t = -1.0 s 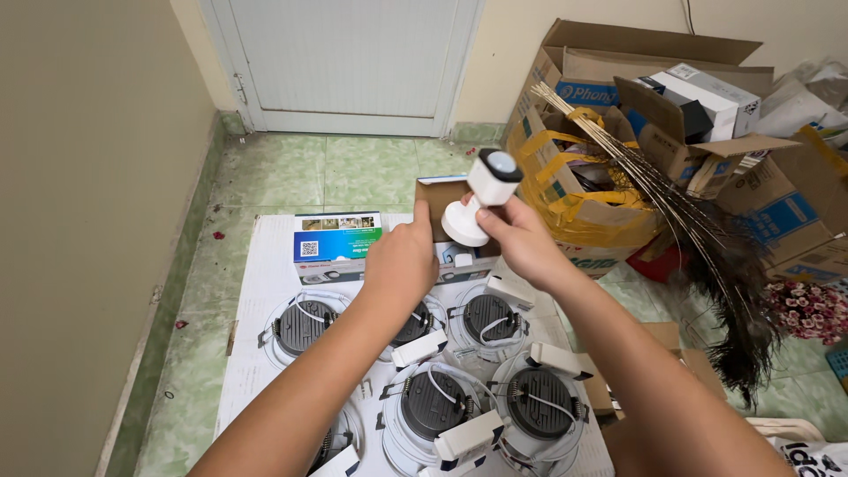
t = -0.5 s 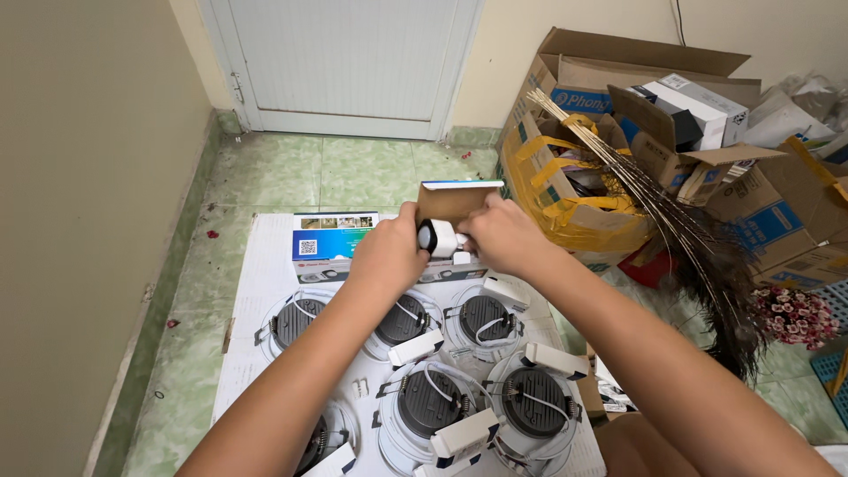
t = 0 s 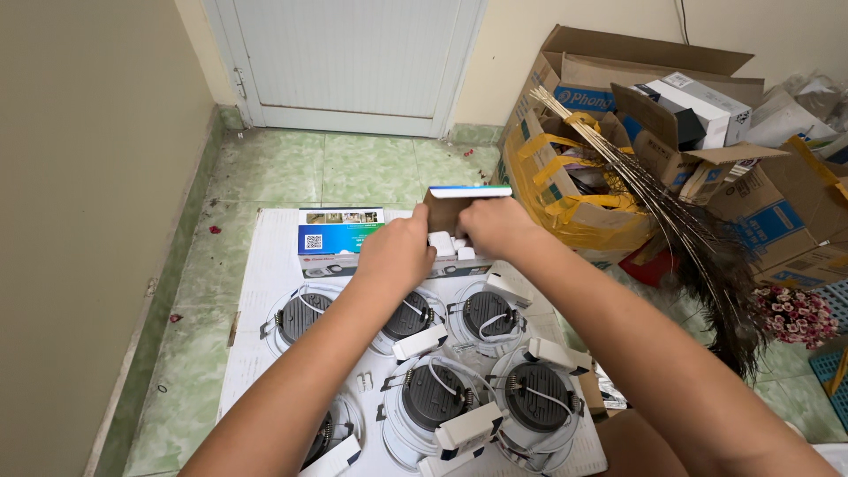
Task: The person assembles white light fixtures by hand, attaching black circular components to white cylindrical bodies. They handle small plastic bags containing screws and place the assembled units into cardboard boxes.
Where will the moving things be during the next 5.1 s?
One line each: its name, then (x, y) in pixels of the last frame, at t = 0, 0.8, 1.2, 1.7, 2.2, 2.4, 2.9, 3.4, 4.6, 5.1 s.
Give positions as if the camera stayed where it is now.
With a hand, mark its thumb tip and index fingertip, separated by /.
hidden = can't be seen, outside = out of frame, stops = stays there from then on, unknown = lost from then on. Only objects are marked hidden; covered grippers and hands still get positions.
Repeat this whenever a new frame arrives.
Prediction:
white motion sensor with black face and round base: (447, 242) (469, 242) stops
small clear plastic bag of screws: (472, 360) (458, 351) (460, 352) (465, 337) (457, 282) (450, 291) (442, 283) (455, 288) (458, 286) (452, 279)
left hand: (429, 252)/(420, 224) (409, 277)/(414, 252) (400, 291)/(404, 267) (410, 298)/(415, 276) (449, 300)/(447, 285) (436, 290)/(442, 288) (432, 283)/(440, 296) (443, 292)/(439, 280) (449, 294)/(447, 282) (448, 302)/(437, 290)
right hand: (468, 246)/(472, 241) (475, 354)/(465, 341) (477, 354)/(468, 342) (480, 336)/(473, 326) (455, 295)/(458, 279) (453, 303)/(454, 288) (451, 311)/(450, 294) (452, 306)/(454, 281) (455, 305)/(458, 288) (476, 295)/(469, 261)

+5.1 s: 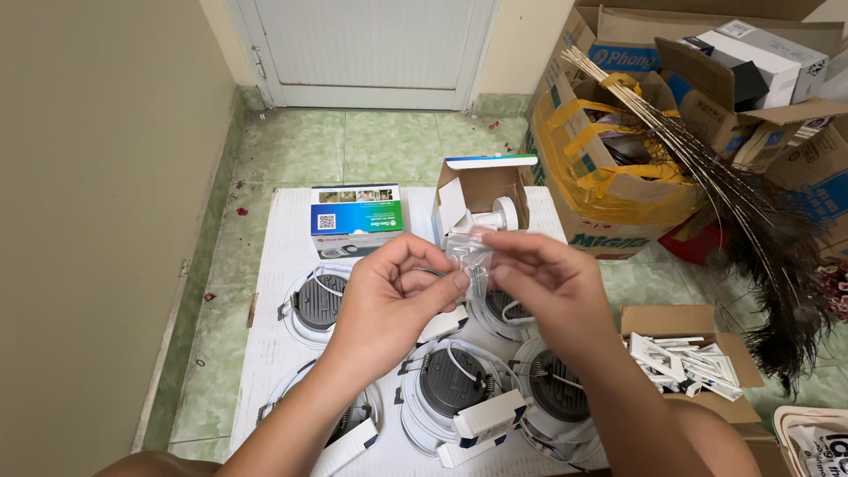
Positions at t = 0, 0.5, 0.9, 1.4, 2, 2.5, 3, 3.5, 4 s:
small clear plastic bag of screws: (468, 258) (466, 277) (478, 209) (476, 206) (480, 206) hidden hidden hidden hidden
left hand: (463, 282)/(451, 270) (453, 292)/(448, 260) (431, 287)/(429, 261) (446, 284)/(443, 251) (472, 262)/(480, 224) (474, 279)/(486, 253) (456, 248)/(466, 227) (454, 245)/(463, 229) (463, 250)/(459, 180)
right hand: (494, 275)/(487, 238) (480, 290)/(470, 270) (491, 201)/(489, 199) (501, 194)/(497, 185) (501, 211)/(507, 151) (500, 227)/(489, 201) (499, 247)/(491, 220) (490, 237)/(494, 234) (570, 234)/(570, 217)

